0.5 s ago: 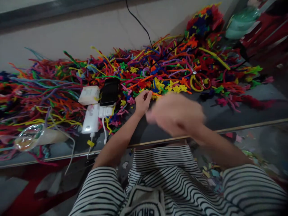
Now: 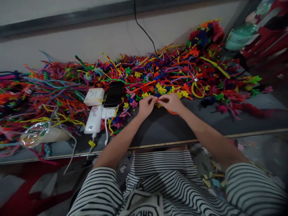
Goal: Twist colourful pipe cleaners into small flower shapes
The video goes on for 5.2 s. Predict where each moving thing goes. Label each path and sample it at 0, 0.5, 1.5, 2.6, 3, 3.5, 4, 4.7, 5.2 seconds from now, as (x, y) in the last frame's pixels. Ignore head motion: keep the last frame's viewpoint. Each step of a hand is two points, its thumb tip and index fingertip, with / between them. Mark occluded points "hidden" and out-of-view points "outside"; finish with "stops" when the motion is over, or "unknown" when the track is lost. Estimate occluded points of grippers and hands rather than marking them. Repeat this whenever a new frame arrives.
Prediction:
orange pipe cleaner: (159, 101) (161, 99) (165, 93) (160, 94) (158, 95) (160, 98) (157, 96) (160, 105) (160, 107)
left hand: (157, 97)/(156, 101) (162, 102)/(159, 99) (153, 92)/(154, 87) (179, 91)/(177, 84) (159, 95)/(157, 98) (160, 98)/(158, 101) (158, 96)/(158, 99) (157, 104)/(161, 103) (158, 105)/(156, 108)
right hand: (157, 102)/(157, 103) (161, 95)/(161, 96) (162, 93)/(163, 95) unknown

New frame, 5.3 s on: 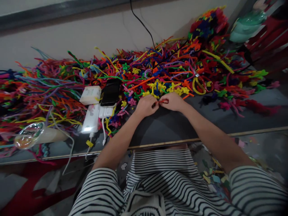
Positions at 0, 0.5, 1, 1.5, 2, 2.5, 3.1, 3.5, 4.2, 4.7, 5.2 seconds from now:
left hand: (157, 102)/(155, 106) (157, 100)/(158, 100) (157, 96)/(155, 99) (157, 97)/(156, 103) (154, 96)/(154, 96) (158, 100)/(159, 98) (160, 100)/(160, 99) (160, 100)/(160, 100) (158, 96)/(157, 99) (156, 95)/(156, 97) (162, 101)/(162, 101)
right hand: (161, 103)/(160, 105) (158, 102)/(158, 103) (160, 99)/(159, 100) (158, 101)/(158, 103) (159, 100)/(160, 103) (158, 102)/(160, 103) (160, 103)/(160, 103) (159, 103)/(160, 103) (158, 99)/(159, 100) (161, 97)/(158, 98) (161, 91)/(162, 93)

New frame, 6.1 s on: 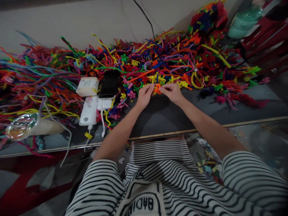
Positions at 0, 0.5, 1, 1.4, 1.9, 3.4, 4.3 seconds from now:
orange pipe cleaner: (157, 89) (159, 95) (158, 94) (158, 89) (159, 95) (157, 91) (161, 91)
left hand: (155, 85)/(158, 87) (155, 93)/(158, 93) (157, 93)/(155, 96) (156, 87)/(156, 92) (158, 93)/(156, 95) (155, 90)/(157, 90) (162, 92)/(158, 88)

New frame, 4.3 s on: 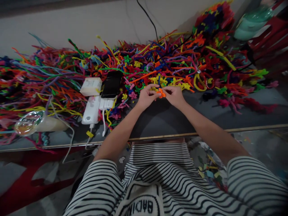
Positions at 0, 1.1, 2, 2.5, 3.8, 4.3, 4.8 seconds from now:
orange pipe cleaner: (162, 93) (158, 90) (157, 89) (159, 91) (161, 91) (162, 90) (161, 86)
left hand: (164, 94)/(159, 90) (162, 90)/(158, 90) (159, 88)/(155, 92) (155, 89)/(158, 86) (156, 91)/(157, 90) (158, 90)/(157, 94) (160, 89)/(159, 88)
right hand: (159, 90)/(159, 93) (158, 93)/(153, 90) (156, 90)/(155, 89) (157, 90)/(163, 94) (158, 91)/(160, 94) (159, 93)/(164, 93) (159, 86)/(164, 91)

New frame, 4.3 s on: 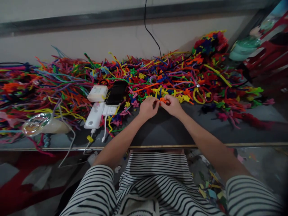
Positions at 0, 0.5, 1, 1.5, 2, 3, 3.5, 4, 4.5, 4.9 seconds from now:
left hand: (159, 101)/(158, 103) (161, 100)/(161, 98) (159, 100)/(158, 103) (156, 97)/(155, 98) (164, 104)/(162, 105) (161, 101)/(159, 96) (160, 99)/(160, 97) (157, 102)/(161, 101) (157, 106)/(160, 104) (159, 106)/(158, 108)
right hand: (160, 103)/(165, 104) (161, 97)/(165, 101) (161, 100)/(161, 101) (159, 103)/(159, 104) (168, 96)/(166, 95) (162, 101)/(159, 101) (160, 102)/(162, 107) (158, 105)/(162, 109) stops

